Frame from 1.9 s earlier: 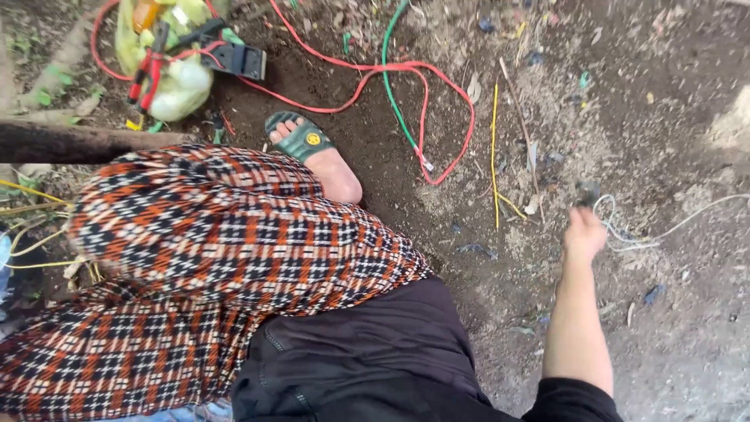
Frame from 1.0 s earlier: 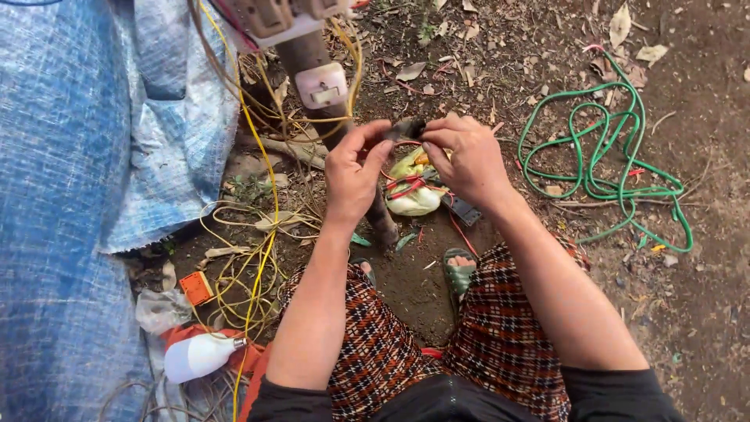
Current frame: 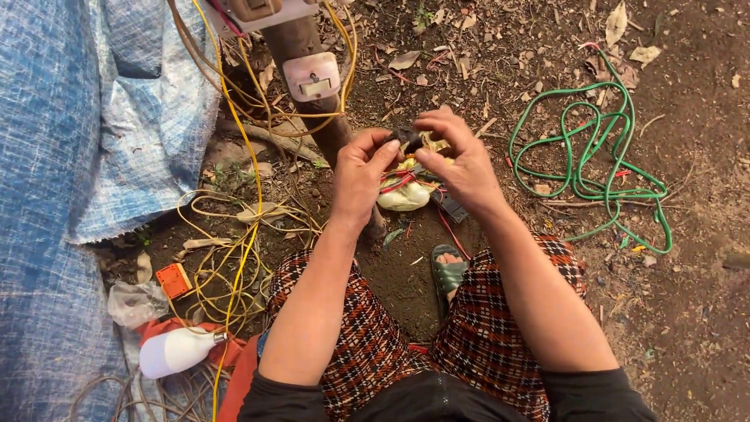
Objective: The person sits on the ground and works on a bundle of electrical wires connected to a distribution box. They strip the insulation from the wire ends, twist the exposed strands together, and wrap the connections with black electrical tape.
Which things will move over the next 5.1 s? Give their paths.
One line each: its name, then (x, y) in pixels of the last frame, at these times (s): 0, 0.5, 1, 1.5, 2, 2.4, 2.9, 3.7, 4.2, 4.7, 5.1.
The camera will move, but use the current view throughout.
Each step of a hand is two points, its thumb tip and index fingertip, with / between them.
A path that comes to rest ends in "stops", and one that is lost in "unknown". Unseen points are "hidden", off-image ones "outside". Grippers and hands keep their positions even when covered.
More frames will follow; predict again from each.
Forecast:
black electrical tape strip: (405, 140) (406, 103) (461, 68) (442, 65) (437, 75) (437, 69) (453, 64) (480, 68) (483, 26) (437, 72) (438, 79)
left hand: (397, 142)/(401, 139) (392, 101)/(400, 96) (430, 96)/(420, 36) (439, 82)/(444, 87) (437, 84)/(441, 88) (430, 83)/(441, 92) (453, 94)/(457, 108) (480, 117)/(472, 135) (462, 139)/(444, 104) (451, 108)/(453, 108) (444, 105)/(454, 110)
right hand: (414, 148)/(413, 126) (414, 121)/(424, 129) (478, 74)/(486, 83) (455, 89)/(460, 27) (471, 50)/(456, 84) (464, 52)/(446, 94) (452, 60)/(456, 78) (485, 30)/(490, 40) (482, 35)/(482, 50) (438, 79)/(442, 100) (432, 87)/(436, 102)

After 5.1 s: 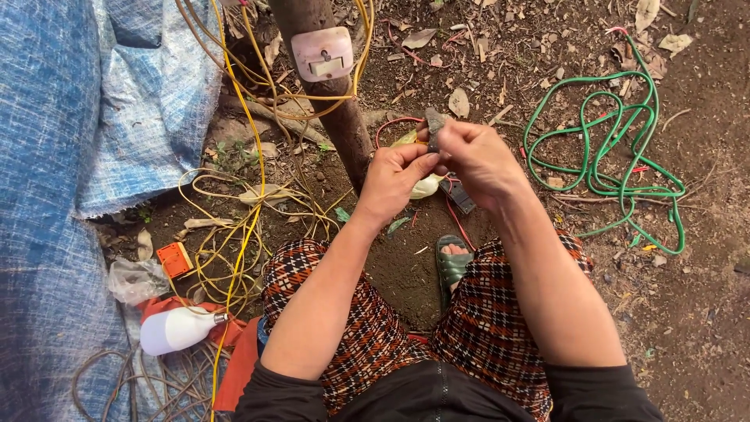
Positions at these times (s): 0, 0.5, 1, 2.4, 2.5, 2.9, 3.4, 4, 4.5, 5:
black electrical tape strip: (435, 129) (435, 123) (414, 121) (449, 122) (447, 123) (440, 126) (434, 119) (436, 143) (438, 164) (428, 155)
left hand: (438, 153)/(446, 160) (434, 161)/(441, 170) (416, 146)/(428, 140) (445, 166)/(448, 157) (445, 165)/(446, 171) (447, 167)/(446, 172) (430, 153)/(423, 169) (452, 193)/(453, 202) (434, 168)/(432, 185) (438, 166)/(432, 184)
right hand: (429, 135)/(429, 150) (432, 111)/(426, 141) (460, 99)/(455, 137) (424, 142)/(421, 138) (427, 142)/(422, 143) (429, 140)/(433, 150) (420, 132)/(428, 141) (472, 142)/(480, 133) (467, 122)/(470, 120) (439, 135)/(419, 138)

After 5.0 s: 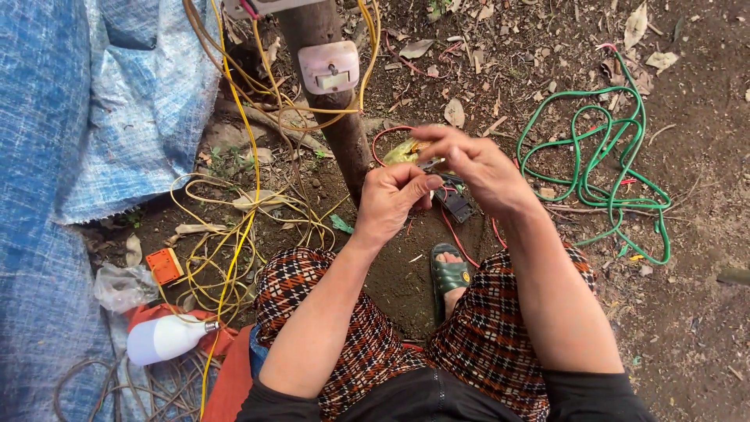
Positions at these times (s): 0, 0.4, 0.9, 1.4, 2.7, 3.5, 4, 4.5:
black electrical tape strip: (430, 166) (433, 170) (443, 169) (463, 158) (423, 169) (424, 171) (349, 160) (381, 174)
left hand: (440, 177)/(434, 195) (449, 190)/(438, 205) (446, 186)/(443, 200) (460, 215)/(452, 231) (435, 187)/(431, 146) (426, 180)/(431, 170) (337, 143)/(343, 143) (363, 154)/(369, 154)
right hand: (443, 147)/(421, 149) (442, 184)/(438, 183) (452, 152)/(444, 158) (486, 113)/(487, 130) (426, 180)/(418, 181) (423, 186)/(422, 186) (410, 208)/(404, 200) (392, 195)/(398, 200)

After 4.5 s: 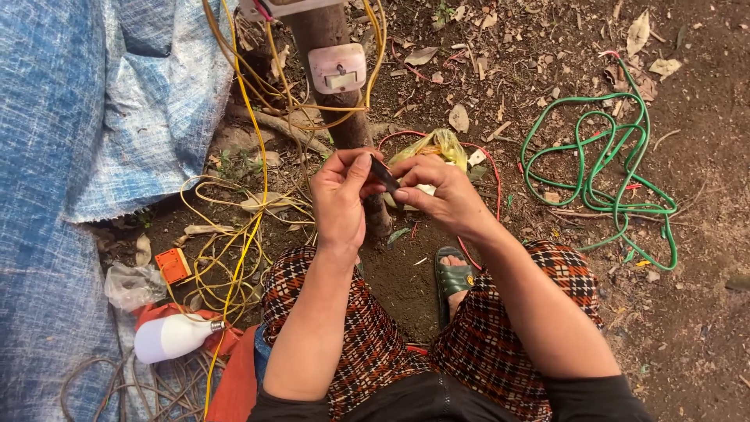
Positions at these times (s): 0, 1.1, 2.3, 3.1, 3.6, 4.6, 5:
black electrical tape strip: (383, 175) (393, 171) (379, 149) (370, 149) (368, 141) (363, 140) (359, 138)
spliced yellow wire: (329, 108) (329, 108) (377, 128) (372, 128) (371, 124) (368, 123) (352, 116)
left hand: (365, 155)/(371, 156) (381, 166)/(391, 168) (373, 138)/(372, 132) (364, 136)/(367, 134) (353, 131)/(362, 132) (358, 137)/(362, 143) (356, 134)/(354, 141)
right hand: (393, 195)/(399, 199) (400, 180)/(400, 169) (384, 145)/(375, 142) (379, 152)/(369, 145) (380, 137)/(368, 112) (368, 129)/(367, 135) (368, 129)/(366, 124)

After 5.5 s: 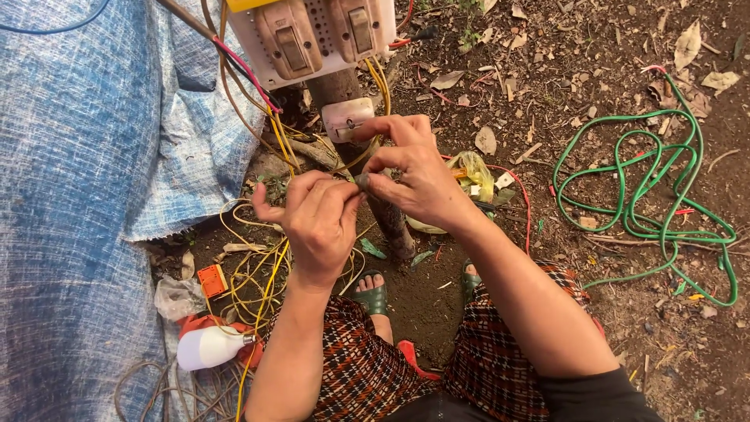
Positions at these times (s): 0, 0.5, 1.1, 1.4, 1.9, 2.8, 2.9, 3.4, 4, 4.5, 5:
black electrical tape strip: (362, 181) (352, 151) (345, 176) (345, 178) (345, 178) (350, 187) (358, 190) (335, 180) (324, 184) (326, 183) (329, 181)
spliced yellow wire: (349, 168) (347, 167) (347, 172) (347, 174) (348, 174) (344, 175) (350, 178) (338, 176) (326, 181) stops
left hand: (366, 181)/(359, 187) (355, 165)/(351, 169) (337, 171)/(341, 172) (335, 176)/(345, 177) (341, 181)/(345, 182) (339, 172)/(344, 176) (346, 173)/(348, 178) (337, 173)/(330, 179) (326, 179)/(322, 182) (338, 184)/(324, 180) (334, 185)/(326, 180)
right hand: (359, 175)/(362, 183) (365, 152)/(364, 157) (347, 177)/(333, 152) (349, 178)/(327, 163) (349, 178)/(343, 173) (373, 186)/(361, 186) (372, 176)/(355, 179) (338, 175)/(333, 181) (342, 175)/(338, 175) (343, 166)/(324, 173) (337, 172)/(335, 176)

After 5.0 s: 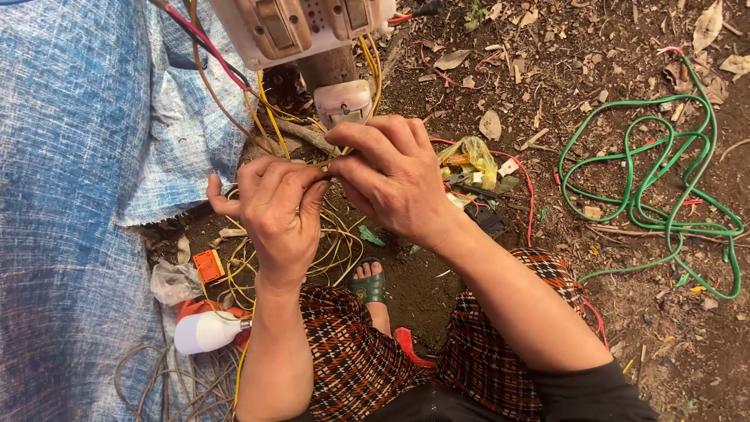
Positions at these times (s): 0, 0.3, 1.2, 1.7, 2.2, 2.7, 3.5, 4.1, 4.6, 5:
left hand: (331, 175)/(323, 169) (327, 170)/(322, 167) (334, 163)/(328, 156) (319, 162)/(319, 161) (317, 169)/(327, 170) (322, 170)/(324, 171) (348, 168)/(340, 178) (339, 172)/(327, 178) (331, 176)/(317, 169) (335, 164)/(327, 168)
right hand: (334, 161)/(332, 165) (343, 156)/(342, 152) (329, 170)/(328, 169) (330, 190)/(331, 187) (335, 176)/(334, 169) (332, 191)/(334, 186) (343, 162)/(347, 157) (338, 174)/(340, 168) (331, 174)/(332, 170) (334, 166)/(338, 161)

